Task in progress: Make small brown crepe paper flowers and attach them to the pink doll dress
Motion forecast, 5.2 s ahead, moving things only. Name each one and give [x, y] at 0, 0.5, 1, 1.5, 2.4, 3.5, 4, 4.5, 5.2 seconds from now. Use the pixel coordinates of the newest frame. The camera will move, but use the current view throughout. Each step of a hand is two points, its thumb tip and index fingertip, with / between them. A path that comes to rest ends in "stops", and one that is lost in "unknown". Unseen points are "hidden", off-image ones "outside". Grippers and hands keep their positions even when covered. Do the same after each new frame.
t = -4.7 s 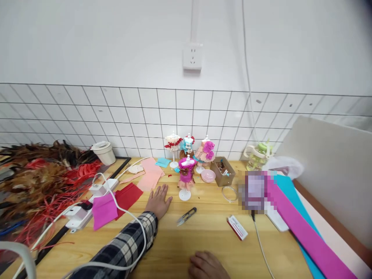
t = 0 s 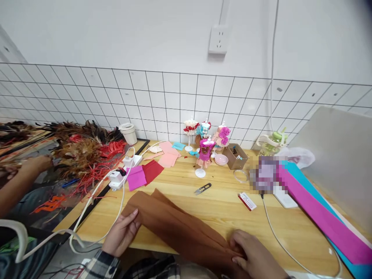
brown crepe paper sheet: [181, 230] [171, 235] [179, 220] [186, 231] [193, 225] [190, 215] [185, 215] [159, 214] [151, 215]
left hand: [140, 211]/[140, 197] [116, 220]/[115, 209] unknown
right hand: [239, 259]/[233, 249] [243, 269]/[237, 256] [233, 224]/[228, 213] [242, 260]/[232, 253] [251, 234]/[243, 226] [246, 217]/[240, 216] [222, 222]/[217, 203] [195, 228]/[195, 204] [206, 209]/[204, 197]

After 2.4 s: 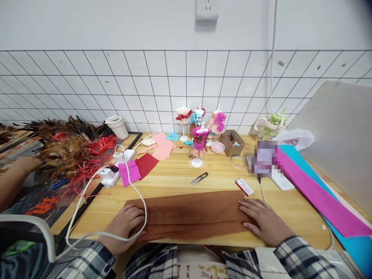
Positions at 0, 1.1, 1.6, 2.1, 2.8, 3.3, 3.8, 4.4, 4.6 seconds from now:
brown crepe paper sheet: [189, 216] [186, 207] [181, 207] [153, 209] [146, 210] [122, 216] [128, 210] [132, 203] [131, 204]
left hand: [141, 224]/[146, 221] [130, 220]/[141, 215] [123, 231]/[134, 218] [178, 224]/[190, 215] [186, 195]/[186, 185] [166, 196]/[169, 194] [174, 213]/[188, 222] [172, 184]/[173, 178] [174, 187]/[174, 179]
right hand: [247, 219]/[239, 212] [242, 203]/[236, 203] [218, 210]/[213, 192] [192, 218]/[191, 195] [202, 200]/[200, 187] [202, 192]/[200, 192] [197, 197]/[194, 196] [210, 189]/[203, 172] [202, 183]/[196, 175]

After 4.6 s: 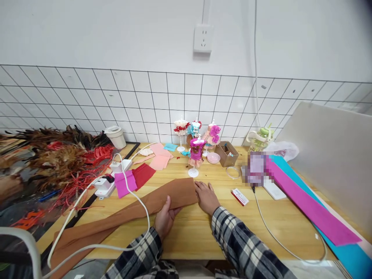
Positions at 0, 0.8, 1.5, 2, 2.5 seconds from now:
brown crepe paper sheet: [128, 215] [151, 213] [152, 207] [149, 215] [148, 213]
black thread snips: [201, 190] [221, 202] [219, 204] [219, 197] [216, 197]
right hand: [199, 192]/[193, 185] [212, 196]/[214, 198] [211, 198]/[212, 201] [211, 194]/[214, 198] [209, 196]/[208, 198]

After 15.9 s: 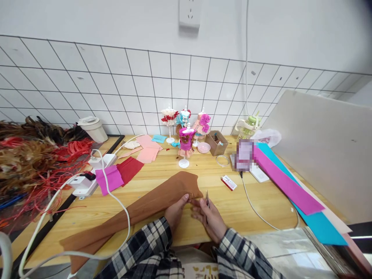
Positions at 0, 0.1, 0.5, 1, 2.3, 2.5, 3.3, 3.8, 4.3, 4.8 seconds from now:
brown crepe paper sheet: [137, 213] [144, 209] [159, 208] [168, 207] [178, 210] [180, 212] [172, 216] [179, 216] [177, 216] [175, 216]
black thread snips: [207, 201] [210, 198] [220, 176] [212, 174] [216, 181] [216, 181] [214, 184] [216, 184] [212, 184] [208, 184]
left hand: [188, 194]/[192, 196] [192, 198]/[194, 195] [170, 275]/[187, 238] [189, 169]/[189, 164] [202, 191]/[194, 176] [201, 188]/[188, 163] [188, 199]/[187, 176] [197, 193]/[189, 172] [190, 198]/[193, 194] [191, 200]/[194, 194]
right hand: [202, 199]/[201, 203] [203, 196]/[205, 196] [205, 182]/[216, 180] [197, 182]/[207, 176] [204, 183]/[213, 183] [205, 182]/[214, 184] [202, 186]/[212, 186] [204, 186]/[213, 185] [200, 188]/[210, 186] [197, 189]/[207, 187]

